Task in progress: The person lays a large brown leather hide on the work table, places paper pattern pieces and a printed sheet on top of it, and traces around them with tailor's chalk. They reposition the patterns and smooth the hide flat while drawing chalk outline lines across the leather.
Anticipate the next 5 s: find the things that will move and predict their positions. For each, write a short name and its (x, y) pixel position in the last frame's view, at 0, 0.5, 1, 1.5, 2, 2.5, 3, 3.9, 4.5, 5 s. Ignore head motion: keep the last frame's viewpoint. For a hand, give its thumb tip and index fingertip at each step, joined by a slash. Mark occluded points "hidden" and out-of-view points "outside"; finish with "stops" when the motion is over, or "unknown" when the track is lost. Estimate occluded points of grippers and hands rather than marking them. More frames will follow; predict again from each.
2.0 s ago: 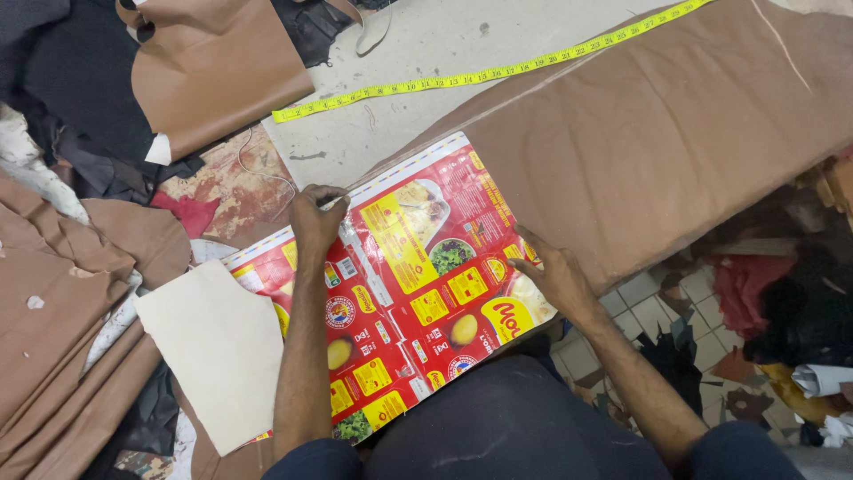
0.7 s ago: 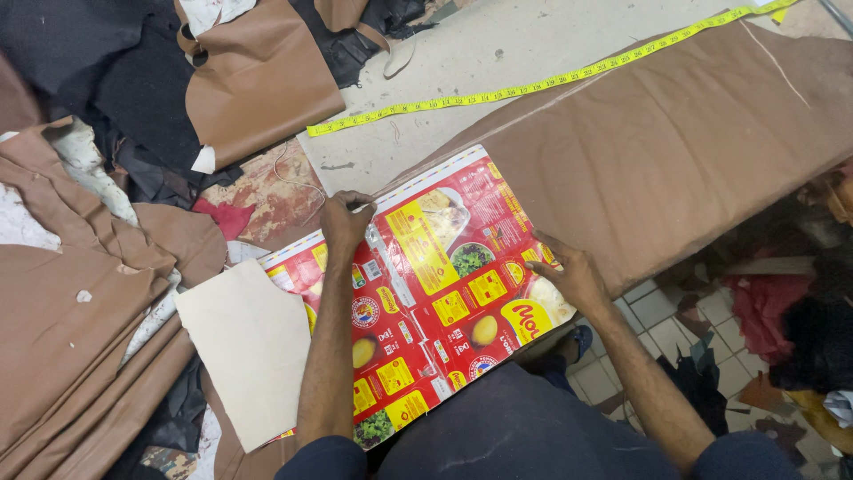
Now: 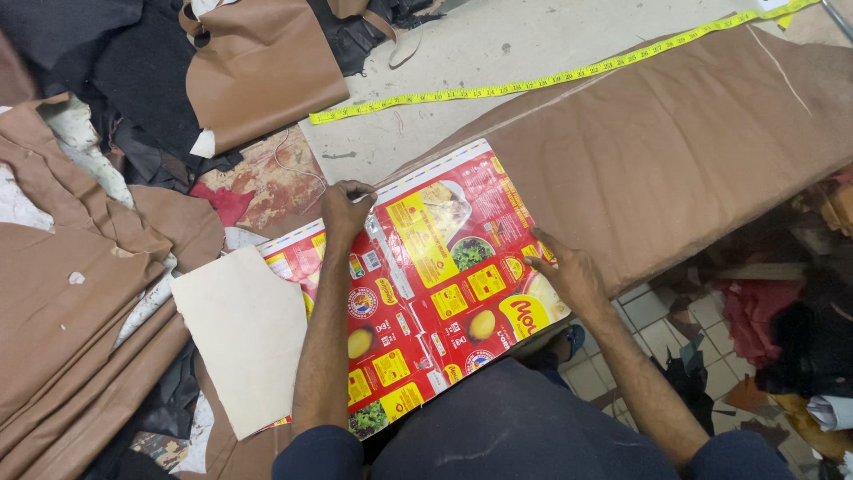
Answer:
red and yellow printed cardboard pattern with a plain back: (391, 296) (392, 295) (394, 298) (393, 299) (385, 299) (393, 302) (388, 302) (390, 296) (417, 319) (562, 457)
left hand: (374, 194)/(372, 189) (377, 195)/(375, 189) (383, 199)/(381, 194) (386, 197)/(383, 191) (381, 200)/(370, 185) (369, 209)/(362, 191) (365, 217)/(356, 203) (357, 214)/(350, 201) (341, 343)/(328, 316) outside
right hand: (529, 263)/(538, 232) (512, 265)/(532, 215) (435, 254)/(464, 199) (371, 262)/(391, 207) (394, 224)/(409, 172) (381, 253)/(388, 208) (374, 238)/(374, 192) (485, 223)/(526, 187) (524, 304)/(576, 257) (645, 343)/(626, 320)

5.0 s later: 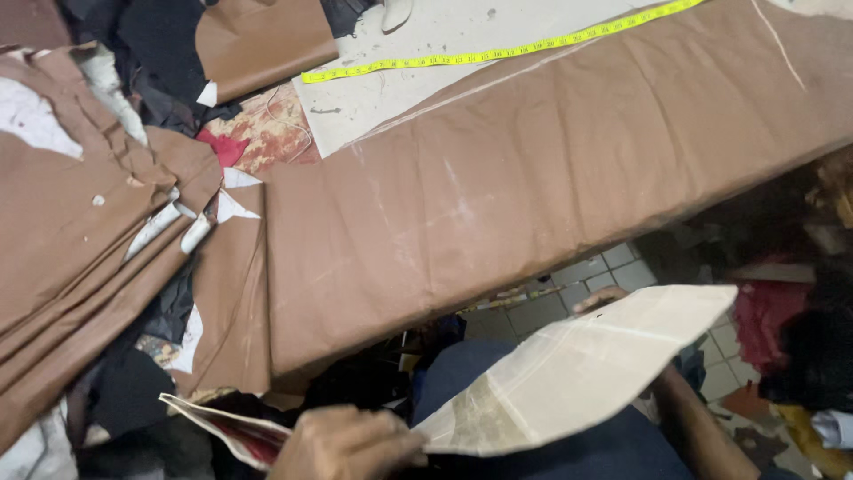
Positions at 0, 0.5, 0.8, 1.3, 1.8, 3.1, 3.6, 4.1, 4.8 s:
red and yellow printed cardboard pattern with a plain back: (493, 400) (496, 310) (501, 291) (509, 288) (609, 254) (603, 245) (608, 240) (594, 244) (591, 244)
left hand: (399, 459)/(416, 434) (454, 253)/(443, 243) (443, 231)/(426, 211) (431, 260)/(373, 243) (464, 254)/(408, 232) (466, 239)/(404, 232) (470, 243)/(419, 227) (472, 243)/(412, 223) (471, 246)/(412, 221)
right hand: (607, 317)/(594, 295) (641, 280)/(656, 244) (644, 247)/(660, 212) (661, 232)/(678, 198) (797, 185)/(813, 156) (793, 178)/(796, 153) (790, 170)/(795, 148) (793, 173)/(797, 147) (790, 176)/(808, 143)

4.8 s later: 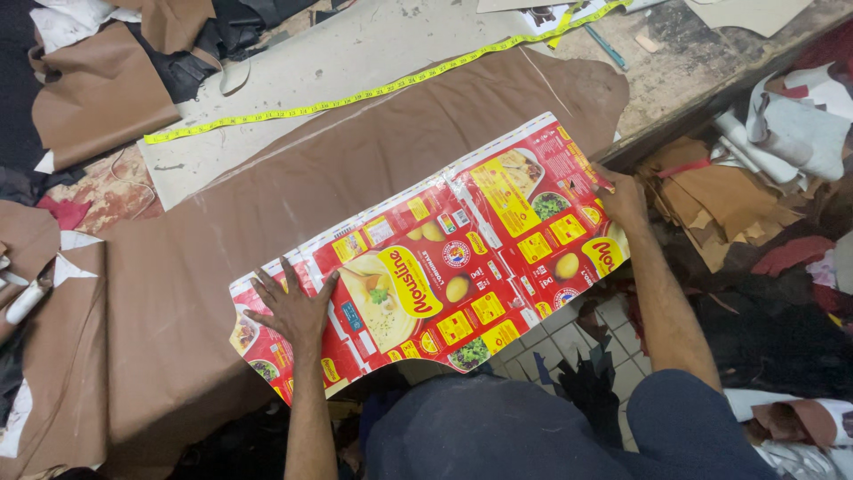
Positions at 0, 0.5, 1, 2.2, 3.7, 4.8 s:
red and yellow printed cardboard pattern with a plain back: (443, 260) (443, 259) (441, 263) (421, 283) (419, 282) (414, 281)
left hand: (337, 276)/(281, 261) (338, 277)/(281, 259) (341, 279)/(280, 261) (352, 267)/(270, 275) (345, 267)/(259, 273) (345, 263)/(263, 263)
right hand: (586, 183)/(592, 156) (592, 187)/(598, 160) (414, 251)/(405, 213) (476, 211)/(471, 169) (495, 199)/(479, 162) (494, 199)/(476, 161)

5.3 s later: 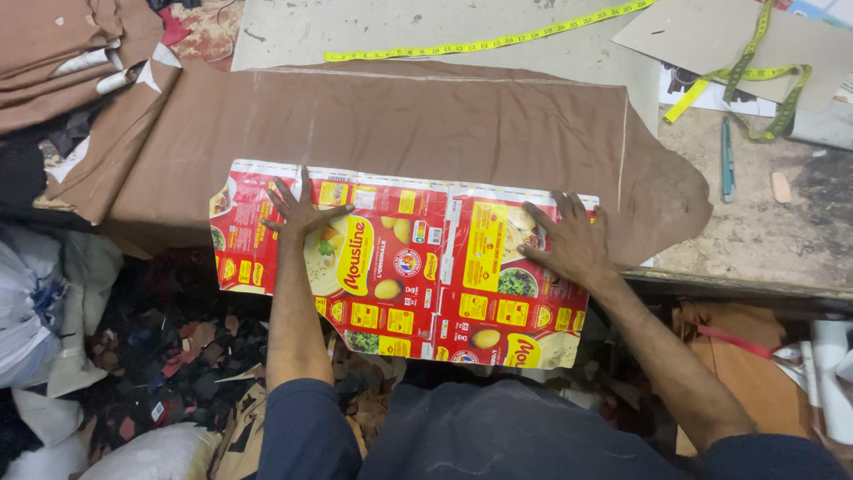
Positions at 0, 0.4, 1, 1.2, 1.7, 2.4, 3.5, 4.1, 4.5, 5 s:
red and yellow printed cardboard pattern with a plain back: (403, 264) (403, 262) (391, 259) (396, 260) (425, 257) (438, 254) (404, 252) (409, 252) (420, 244) (453, 189)
pale pink tailor's chalk: (781, 188) (781, 188) (798, 169) (783, 172) (358, 164) hidden (646, 193) (579, 288) (577, 264) (655, 249)
left hand: (357, 209)/(299, 163) (358, 208)/(299, 162) (358, 206)/(303, 163) (362, 203)/(304, 162) (375, 203)/(299, 172) (368, 202)/(318, 173) (363, 202)/(289, 173) (366, 198)/(292, 168) (370, 199)/(333, 158) (314, 148)/(308, 137)
right hand: (521, 251)/(530, 203) (523, 254)/(531, 206) (771, 177)/(793, 155) (780, 172)/(794, 165) (393, 168)/(388, 158) (246, 155)/(243, 152) (657, 203)/(649, 194) (569, 292)/(573, 289) (576, 277)/(586, 267) (666, 255)/(680, 251)

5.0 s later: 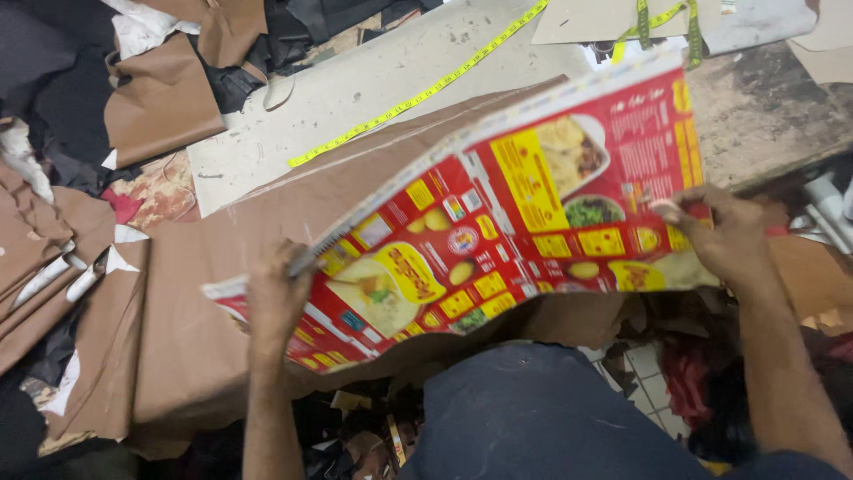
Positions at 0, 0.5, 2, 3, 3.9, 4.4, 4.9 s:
red and yellow printed cardboard pattern with a plain back: (460, 237) (404, 109) (421, 162) (430, 166) (426, 174) stops
pale pink tailor's chalk: (664, 208) (593, 65) (583, 198) (613, 186) (627, 182) (635, 179) (597, 184)
left hand: (315, 261)/(305, 253) (246, 232)/(262, 216) (337, 275)/(351, 249) (344, 269)/(357, 246) (346, 267)/(362, 239) stops
right hand: (666, 207)/(676, 198) (595, 96)/(592, 69) (590, 204)/(591, 190) (611, 191)/(610, 178) (561, 214)/(543, 206) (653, 184)/(642, 168) (601, 186)/(599, 180)

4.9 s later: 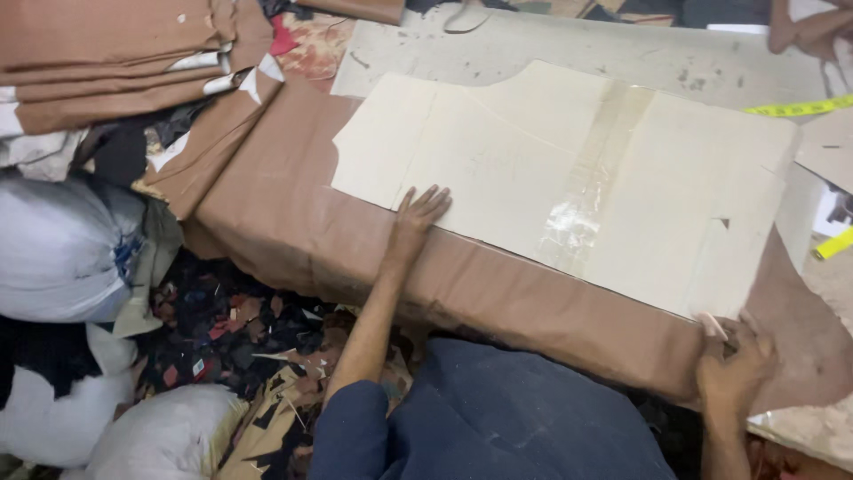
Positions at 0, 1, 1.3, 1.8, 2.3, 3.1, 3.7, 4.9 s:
red and yellow printed cardboard pattern with a plain back: (549, 187) (412, 41) (391, 27) (397, 29) (413, 47) (392, 68) (394, 63) (394, 58)
pale pink tailor's chalk: (713, 327) (607, 158) (540, 109) (559, 83) (371, 205) (364, 196) (378, 160) (348, 227)
left hand: (425, 216)/(450, 199) outside (285, 54)/(291, 30) (340, 85)/(362, 59) (356, 93)/(364, 58) (382, 112)/(381, 71) (379, 119)/(380, 78) (377, 104)/(385, 73)
right hand: (715, 332)/(719, 325) (601, 153)/(607, 151) (536, 104)/(538, 104) (559, 86)/(563, 76) (367, 212)/(379, 199) (360, 207)/(371, 193) (374, 168)/(385, 157) (343, 236)/(357, 225)

